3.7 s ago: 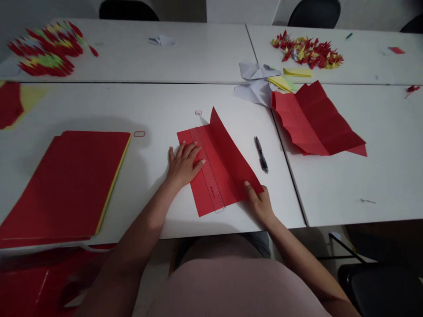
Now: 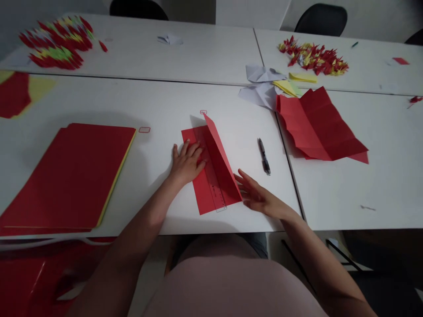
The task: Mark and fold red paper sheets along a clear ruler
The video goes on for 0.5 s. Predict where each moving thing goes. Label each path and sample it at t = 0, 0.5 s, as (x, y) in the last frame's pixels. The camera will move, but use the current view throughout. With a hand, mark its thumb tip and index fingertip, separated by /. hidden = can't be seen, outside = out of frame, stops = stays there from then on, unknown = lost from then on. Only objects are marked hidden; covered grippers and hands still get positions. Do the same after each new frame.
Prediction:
right hand: (244, 204)/(239, 170) (237, 173)/(229, 153)

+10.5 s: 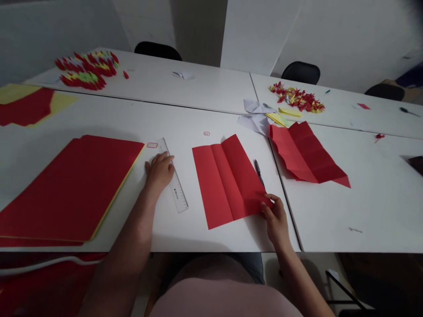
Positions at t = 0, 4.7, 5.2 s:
creased red paper sheet: (227, 181) (206, 185) (207, 186)
left hand: (170, 165)/(175, 158) (204, 175)/(193, 177) (205, 175)/(198, 173)
right hand: (262, 202)/(265, 197) (243, 215)/(230, 207) (253, 235)/(238, 227)

